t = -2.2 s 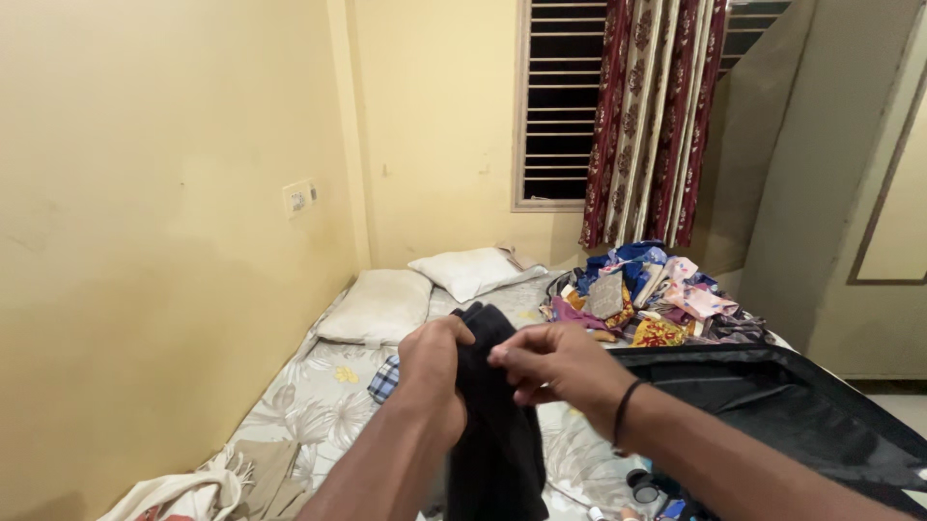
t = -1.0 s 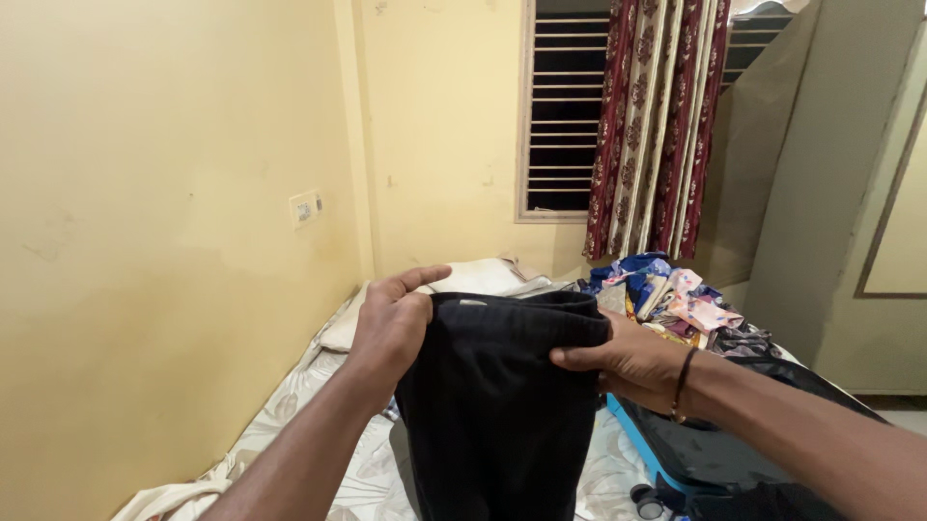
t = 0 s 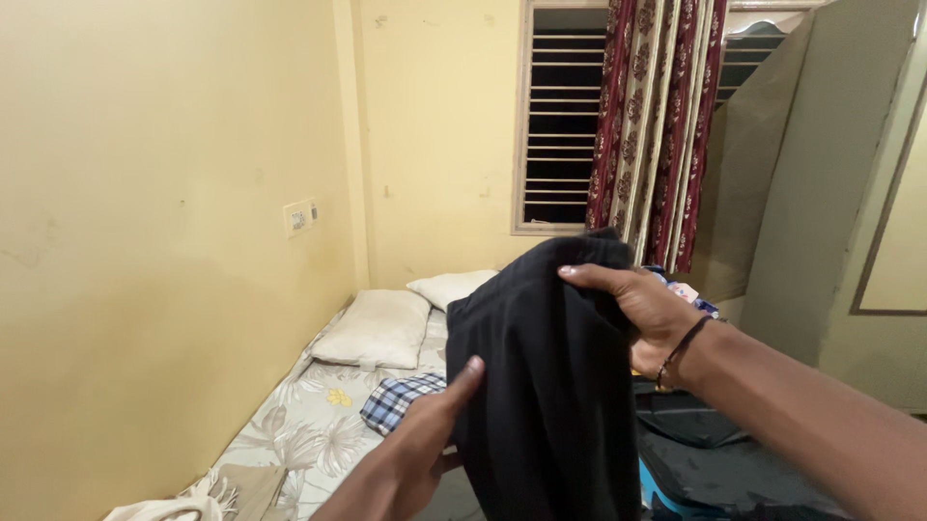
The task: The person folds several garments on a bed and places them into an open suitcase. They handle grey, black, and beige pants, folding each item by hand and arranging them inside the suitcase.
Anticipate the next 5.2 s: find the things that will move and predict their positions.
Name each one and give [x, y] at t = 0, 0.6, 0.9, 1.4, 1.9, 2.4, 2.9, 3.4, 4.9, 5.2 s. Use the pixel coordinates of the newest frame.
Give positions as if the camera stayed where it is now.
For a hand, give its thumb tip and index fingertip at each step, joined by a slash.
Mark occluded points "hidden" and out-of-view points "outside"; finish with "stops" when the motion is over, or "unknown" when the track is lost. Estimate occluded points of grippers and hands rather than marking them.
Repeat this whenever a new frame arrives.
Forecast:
black track pants with white piping: [543, 384] [510, 330] [477, 281] [467, 327] [504, 300] [478, 306] [529, 344] [513, 393] [497, 443] [499, 446]
left hand: [473, 369]/[476, 395] [429, 230]/[445, 234] [406, 149]/[427, 153] [381, 181]/[396, 181] [512, 296]/[453, 277] [403, 348]/[406, 328] [415, 272]/[459, 330] [430, 376]/[506, 437] [435, 430]/[418, 374] [423, 396]/[423, 369]
right hand: [566, 277]/[552, 286] [578, 226]/[576, 213] [549, 247]/[528, 245] [512, 323]/[500, 328] [544, 197]/[508, 209] [556, 144]/[515, 155] [547, 189]/[505, 211] [536, 274]/[499, 296] [548, 401]/[544, 359] [558, 403]/[550, 351]

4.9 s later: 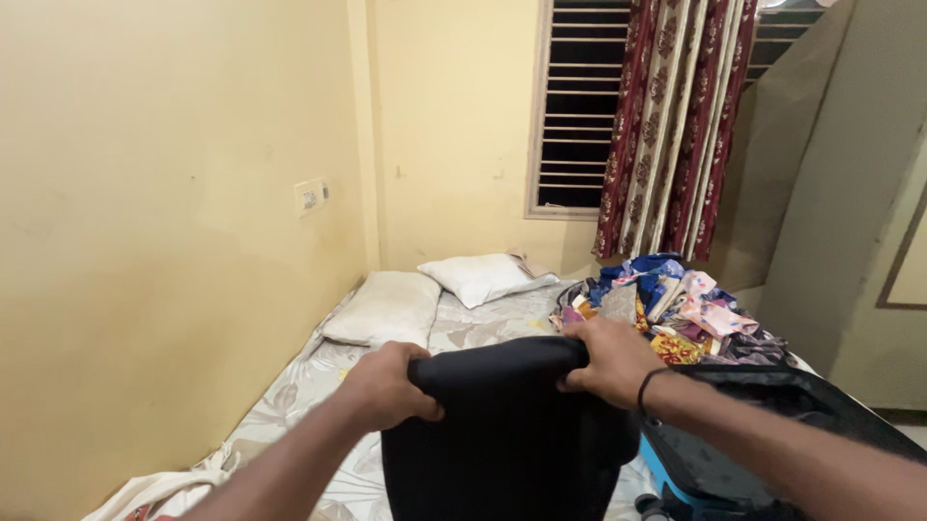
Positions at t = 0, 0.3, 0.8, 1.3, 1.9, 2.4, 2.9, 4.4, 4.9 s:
black track pants with white piping: [507, 431] [509, 435] [502, 439] [512, 440] [525, 409] [511, 420] [505, 395] [497, 409] [538, 389]
left hand: [444, 416]/[428, 358] [432, 382]/[433, 354] [445, 375]/[453, 351] [449, 434]/[434, 371] [434, 316]/[426, 315] [451, 302]/[424, 282] [416, 283]/[419, 320] [394, 306]/[374, 301] [462, 332]/[483, 413]
right hand: [561, 391]/[558, 347] [572, 394]/[565, 340] [559, 405]/[514, 334] [532, 381]/[520, 375] [566, 325]/[551, 344] [582, 363]/[562, 377] [581, 341]/[552, 358] [561, 342]/[536, 351] [553, 305]/[558, 313]

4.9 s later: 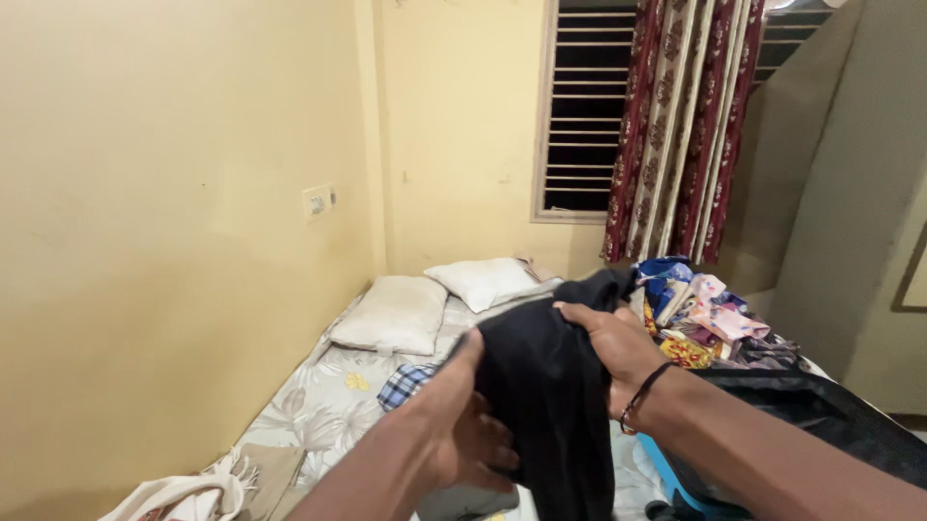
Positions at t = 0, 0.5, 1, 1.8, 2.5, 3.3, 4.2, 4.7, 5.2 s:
black track pants with white piping: [547, 391] [475, 393] [508, 413] [512, 411] [551, 450] [523, 457] [515, 444] [539, 414] [544, 423]
left hand: [471, 334]/[493, 415] [465, 344]/[394, 316] [528, 335]/[463, 276] [462, 364]/[501, 395] [482, 416]/[444, 404] [443, 384]/[434, 394] [439, 435]/[446, 442] [450, 368]/[527, 413] [482, 352]/[508, 366]
right hand: [562, 307]/[567, 314] [558, 337]/[638, 311] [438, 306]/[521, 277] [561, 335]/[534, 345] [553, 360]/[529, 375] [547, 362]/[523, 380] [548, 360]/[524, 380] [560, 317]/[534, 332] [556, 349]/[546, 363]

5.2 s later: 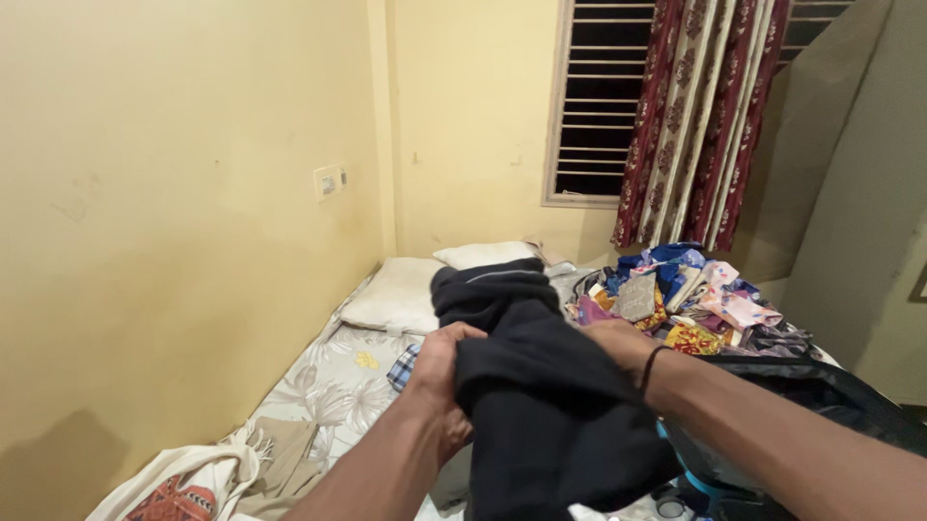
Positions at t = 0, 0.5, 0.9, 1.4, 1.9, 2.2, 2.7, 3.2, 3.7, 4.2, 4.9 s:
black track pants with white piping: [547, 398] [523, 378] [537, 389] [520, 378] [538, 375] [537, 372] [561, 373] [566, 380] [572, 381] [537, 375] [541, 377]
left hand: [488, 328]/[514, 341] [547, 333]/[537, 287] [506, 354]/[492, 352] [427, 349]/[495, 380] [425, 397]/[444, 462] [427, 371]/[467, 403] [422, 333]/[422, 356] [486, 493]/[489, 479] [494, 469]/[484, 441] [452, 324]/[463, 341] [449, 344]/[448, 334]
right hand: [562, 328]/[551, 341] [520, 296]/[498, 336] [561, 335]/[539, 351] [594, 306]/[566, 315] [598, 292]/[569, 311] [581, 289]/[548, 310] [604, 321]/[578, 338] [596, 299]/[561, 316] [611, 294]/[574, 305] [624, 330]/[611, 336] [613, 321]/[579, 324]

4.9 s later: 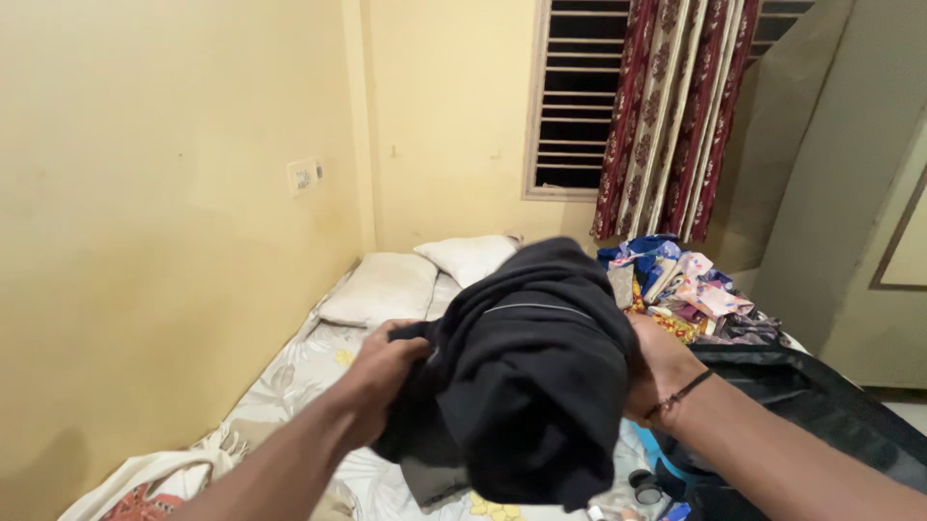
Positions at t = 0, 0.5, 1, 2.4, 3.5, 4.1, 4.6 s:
black track pants with white piping: [524, 373] [547, 375] [529, 388] [480, 393] outside outside outside
left hand: [430, 343]/[429, 332] [477, 340]/[514, 353] [465, 334]/[509, 348] [394, 340]/[459, 370] outside outside outside
right hand: [595, 315]/[561, 319] [572, 298]/[537, 303] [568, 318]/[534, 340] [566, 390]/[560, 396] outside outside outside

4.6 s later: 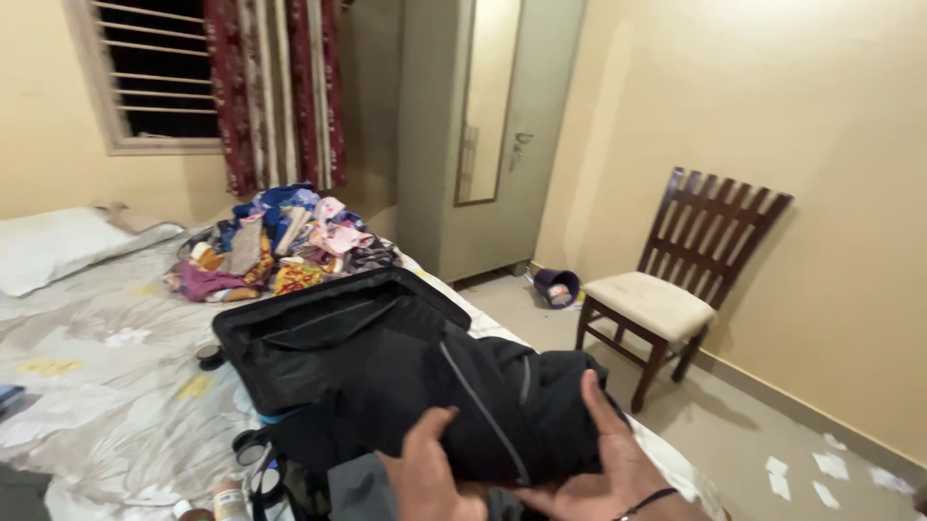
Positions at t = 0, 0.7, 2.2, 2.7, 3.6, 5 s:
black track pants with white piping: [490, 405] [551, 393] [554, 398] [541, 401] [541, 405] [552, 412]
left hand: [440, 408]/[405, 390] [478, 415]/[483, 407] [553, 456]/[530, 391] [536, 445]/[521, 372] [546, 458]/[501, 378] [580, 431]/[530, 381]
right hand: [583, 376]/[519, 422] [604, 382]/[605, 396] [582, 404]/[571, 348] [573, 419]/[548, 364] [581, 434]/[542, 356] [603, 443]/[544, 368]

